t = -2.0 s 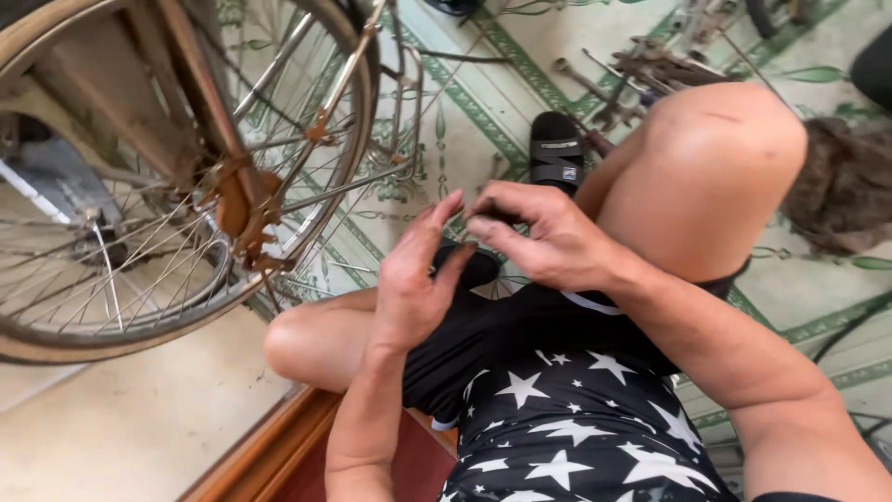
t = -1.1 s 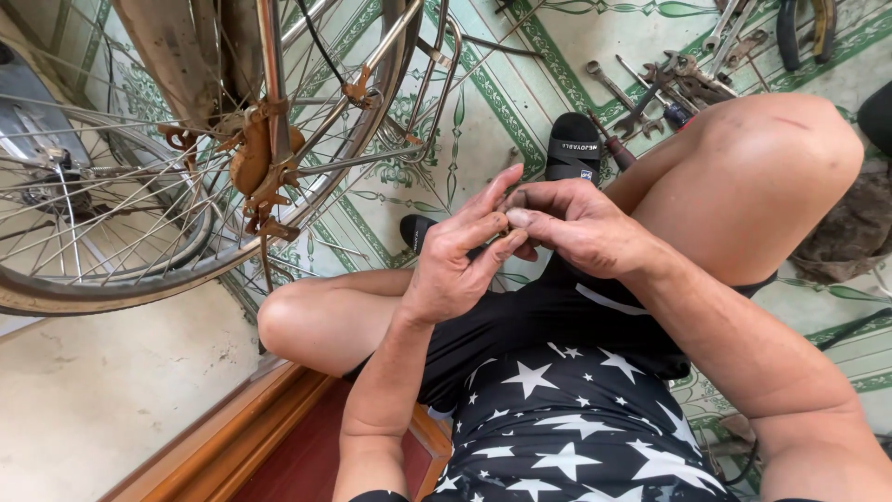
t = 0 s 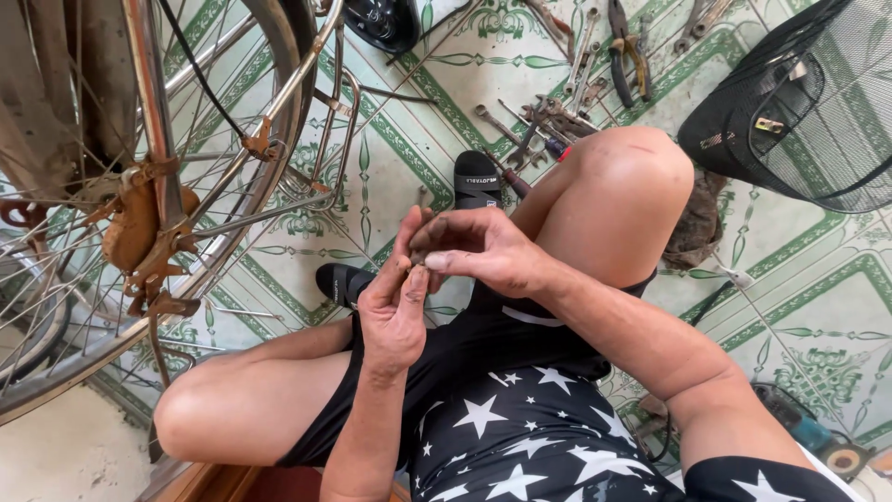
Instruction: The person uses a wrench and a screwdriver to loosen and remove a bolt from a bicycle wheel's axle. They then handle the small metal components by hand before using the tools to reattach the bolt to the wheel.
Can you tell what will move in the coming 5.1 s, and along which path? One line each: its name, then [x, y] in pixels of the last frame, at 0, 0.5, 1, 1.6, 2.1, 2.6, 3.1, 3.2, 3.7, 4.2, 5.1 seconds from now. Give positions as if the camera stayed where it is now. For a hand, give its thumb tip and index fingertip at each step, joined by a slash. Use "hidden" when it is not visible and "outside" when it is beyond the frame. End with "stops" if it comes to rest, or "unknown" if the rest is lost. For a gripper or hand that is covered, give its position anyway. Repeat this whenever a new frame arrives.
small metal bolt: [417, 261] [418, 262] [428, 257] [425, 261] [424, 261] [427, 264] [429, 268] [429, 267] [430, 267] [436, 270] [432, 275]
left hand: [420, 275]/[411, 243] [412, 272]/[400, 239] [424, 263]/[417, 237] [427, 264]/[418, 241] [426, 269]/[423, 247] [429, 273]/[424, 247] [431, 272]/[427, 253] [431, 272]/[427, 255] [434, 273]/[428, 255] [443, 279]/[435, 253] [440, 281]/[437, 263]
right hand: [436, 262]/[420, 254] [439, 263]/[428, 249] [440, 264]/[437, 251] [440, 268]/[428, 255] [439, 271]/[427, 256] [438, 273]/[433, 257] [441, 278]/[427, 260] [442, 277]/[433, 261] [444, 277]/[433, 260] [443, 275]/[443, 261] [443, 282]/[430, 267]

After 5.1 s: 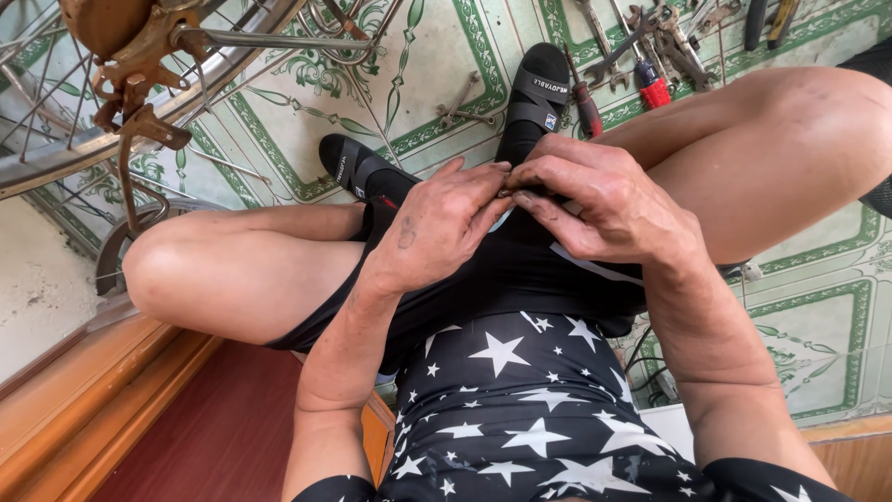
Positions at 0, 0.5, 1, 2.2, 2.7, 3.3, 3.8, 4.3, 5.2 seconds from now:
small metal bolt: [506, 191] [506, 192] [505, 194] [503, 189] [509, 188] [510, 178] [509, 174] [499, 165] [497, 170]
left hand: [508, 201]/[508, 179] [503, 200]/[509, 175] [502, 202]/[505, 186] [501, 198]/[506, 176] [504, 198]/[509, 179] [509, 198]/[513, 170] [506, 187]/[510, 158] [501, 178]/[507, 147] [500, 179]/[508, 145]
right hand: [523, 202]/[518, 180] [518, 202]/[528, 189] [522, 206]/[522, 184] [521, 200]/[520, 182] [521, 199]/[523, 177] [518, 194]/[515, 170] [513, 191]/[512, 167] [507, 182]/[499, 156] [507, 185]/[499, 155]

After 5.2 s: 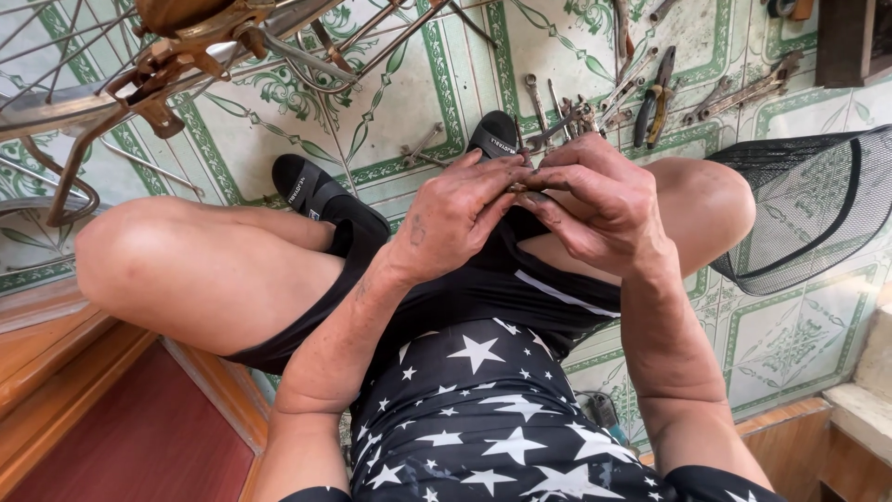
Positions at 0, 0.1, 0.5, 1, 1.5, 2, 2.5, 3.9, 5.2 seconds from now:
small metal bolt: [519, 187] [519, 188] [524, 189] [527, 196] [528, 196] [528, 195] [527, 189] [525, 193] [510, 211]
left hand: [514, 197]/[527, 170] [515, 197]/[527, 170] [518, 202]/[535, 174] [517, 207]/[534, 180] [520, 209]/[530, 183] [521, 208]/[528, 183] [528, 213]/[528, 172] [527, 210]/[521, 191] [500, 217]/[507, 209]
right hand: [526, 200]/[532, 173] [528, 198]/[537, 173] [528, 196]/[544, 179] [529, 219]/[546, 184] [533, 208]/[542, 186] [538, 208]/[539, 184] [543, 192]/[552, 180] [534, 180]/[538, 198] [519, 228]/[533, 205]

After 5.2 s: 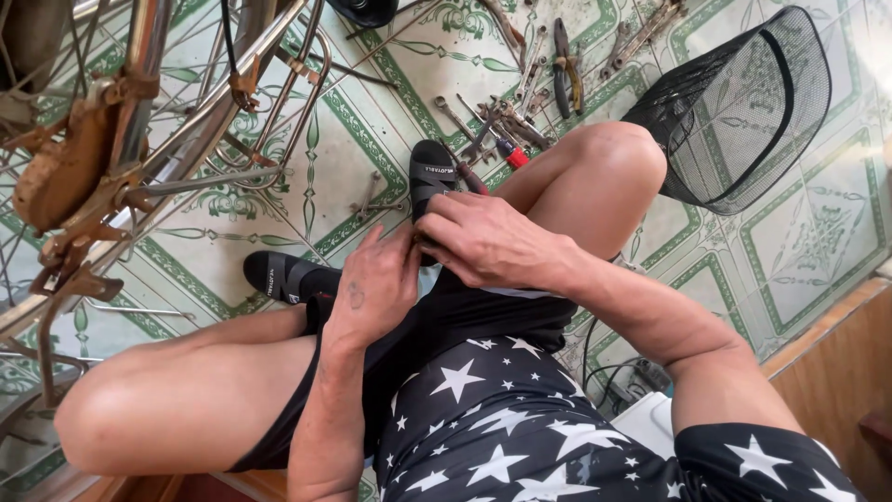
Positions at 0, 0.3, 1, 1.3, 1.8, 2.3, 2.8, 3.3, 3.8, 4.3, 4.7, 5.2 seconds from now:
small metal bolt: [417, 240] [420, 238] [421, 238] [423, 239] [425, 237] [422, 242] [428, 235] [431, 251] [428, 248] [424, 252] [421, 244] [422, 232]
right hand: [427, 253]/[429, 229] [429, 255]/[440, 240] [433, 250]/[431, 233] [434, 248]/[431, 233] [435, 248]/[431, 233] [436, 254]/[431, 230] [441, 252]/[434, 231] [451, 266]/[439, 239] [449, 265]/[432, 241] [443, 262]/[428, 248] [435, 258]/[428, 246] [435, 241]/[425, 214]

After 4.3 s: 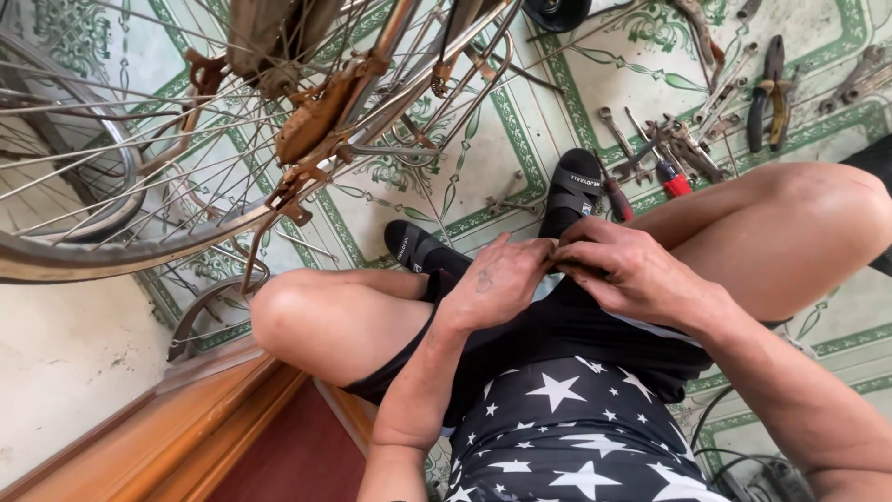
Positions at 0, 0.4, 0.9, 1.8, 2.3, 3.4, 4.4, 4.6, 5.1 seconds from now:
small metal bolt: [552, 259] [551, 251] [556, 239] [556, 237] [558, 232] [564, 234] [503, 190] [448, 164] [426, 131]
small metal nut: hidden hidden hidden hidden hidden hidden [536, 203] [503, 190] [463, 155]
left hand: [542, 266]/[550, 252] [541, 260]/[553, 234] [550, 247]/[555, 227] [552, 246]/[561, 225] [560, 246]/[559, 224] [552, 242]/[564, 215] [493, 200]/[494, 180] [445, 172]/[435, 147] [337, 49]/[327, 35]
right hand: [568, 275]/[558, 257] [562, 269]/[558, 254] [567, 252]/[563, 223] [564, 252]/[563, 229] [572, 235]/[561, 221] [574, 239]/[571, 215] [546, 209]/[539, 190] [523, 197]/[514, 174] [476, 164]/[470, 148]

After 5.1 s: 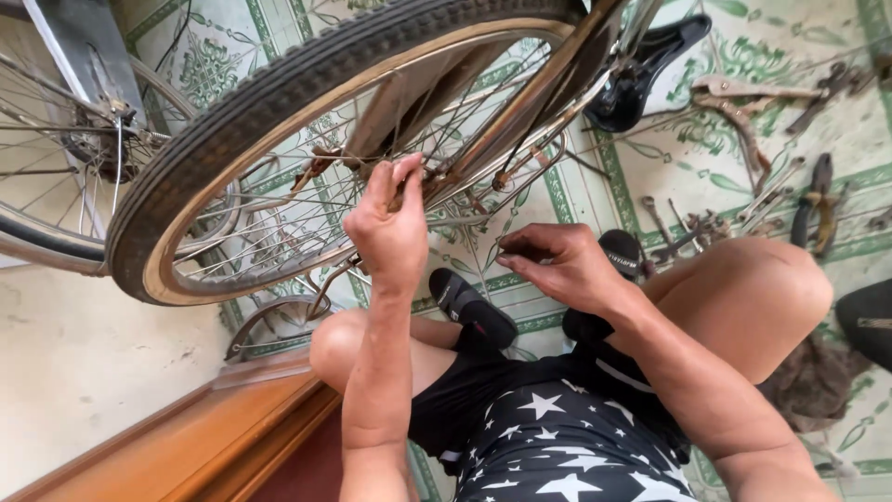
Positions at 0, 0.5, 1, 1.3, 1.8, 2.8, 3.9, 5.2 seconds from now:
small metal bolt: [472, 235] [460, 207] [448, 180] [449, 178] [445, 184] [436, 171] stops
small metal nut: [499, 251] [511, 246] [513, 233] [511, 228] [498, 197] [443, 176] stops
left hand: [416, 169]/[412, 161] [422, 172]/[418, 166] [438, 189]/[444, 167] [443, 190]/[448, 161] [437, 189]/[443, 167] [428, 178]/[426, 154] [429, 176]/[424, 149] [430, 177]/[431, 150]
right hand: [508, 261]/[505, 246] [518, 254]/[513, 239] [520, 242]/[514, 227] [515, 234]/[516, 221] [504, 211]/[506, 199] [448, 188]/[457, 171] stops

